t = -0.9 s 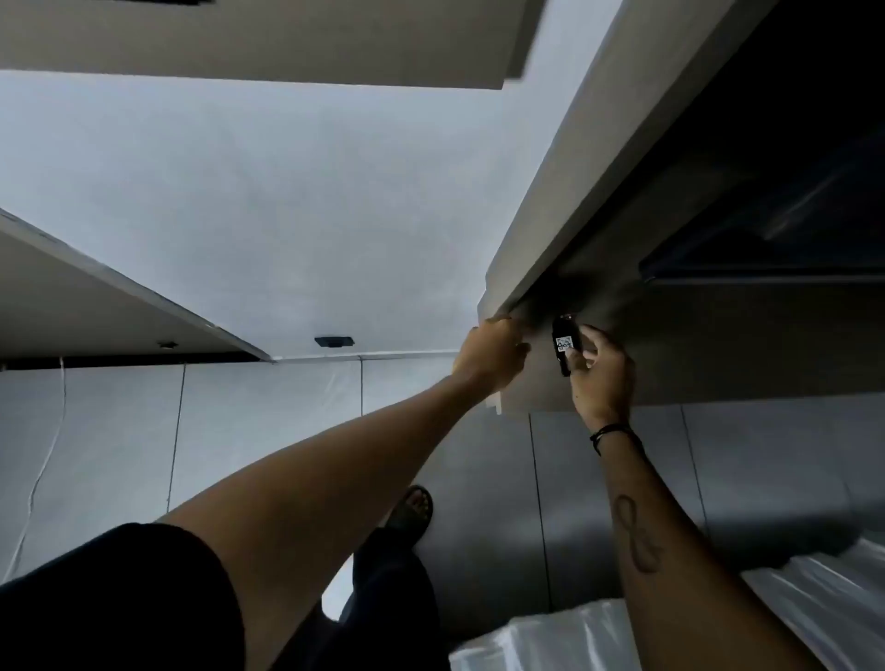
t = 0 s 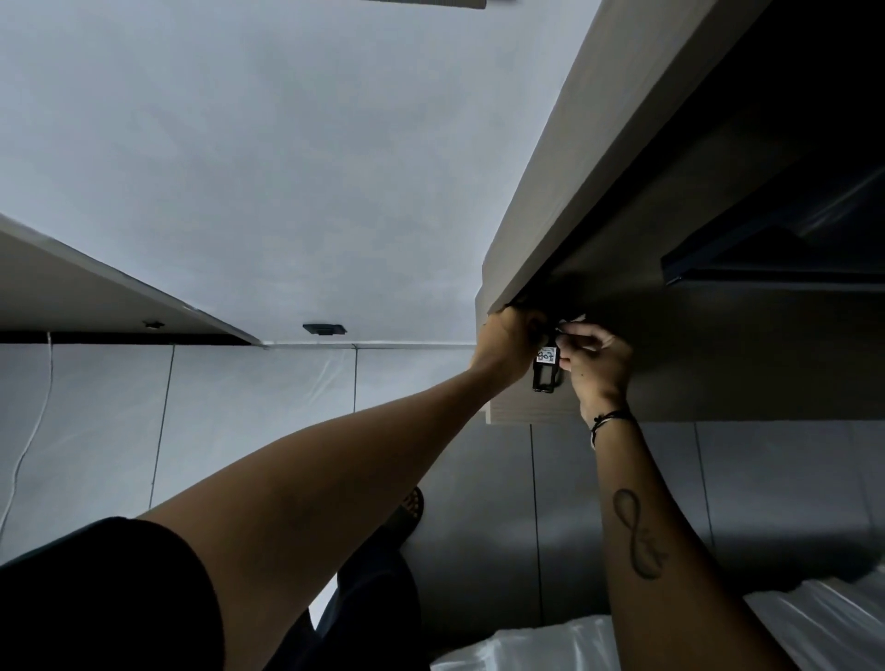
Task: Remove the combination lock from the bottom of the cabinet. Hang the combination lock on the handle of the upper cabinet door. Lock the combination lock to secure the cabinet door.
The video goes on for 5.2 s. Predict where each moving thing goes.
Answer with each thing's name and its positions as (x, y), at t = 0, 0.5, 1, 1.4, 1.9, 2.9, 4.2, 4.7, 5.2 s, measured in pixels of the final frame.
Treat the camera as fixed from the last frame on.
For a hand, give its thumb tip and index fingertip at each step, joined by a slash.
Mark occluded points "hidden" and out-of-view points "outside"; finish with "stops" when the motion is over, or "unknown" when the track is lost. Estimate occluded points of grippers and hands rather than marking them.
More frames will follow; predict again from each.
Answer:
black key tag with QR label and keyring: (548, 360) (489, 368) (281, 353) (9, 299) outside hidden hidden hidden hidden
left hand: (536, 333)/(539, 326) (480, 347)/(481, 340) (263, 324)/(264, 321) outside unknown
right hand: (561, 342)/(561, 331) (505, 349)/(505, 337) (281, 330)/(292, 319) (6, 269)/(40, 245) unknown

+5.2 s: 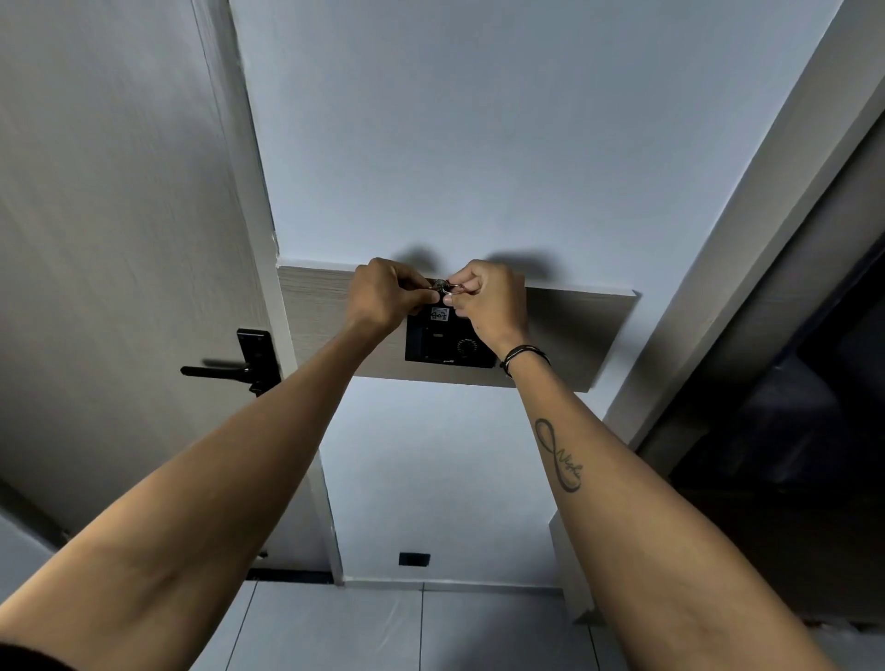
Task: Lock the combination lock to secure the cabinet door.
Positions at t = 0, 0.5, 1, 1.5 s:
right hand: (449, 305)/(453, 291) (450, 312)/(454, 300) (449, 314)/(455, 304) (449, 319)/(456, 313)

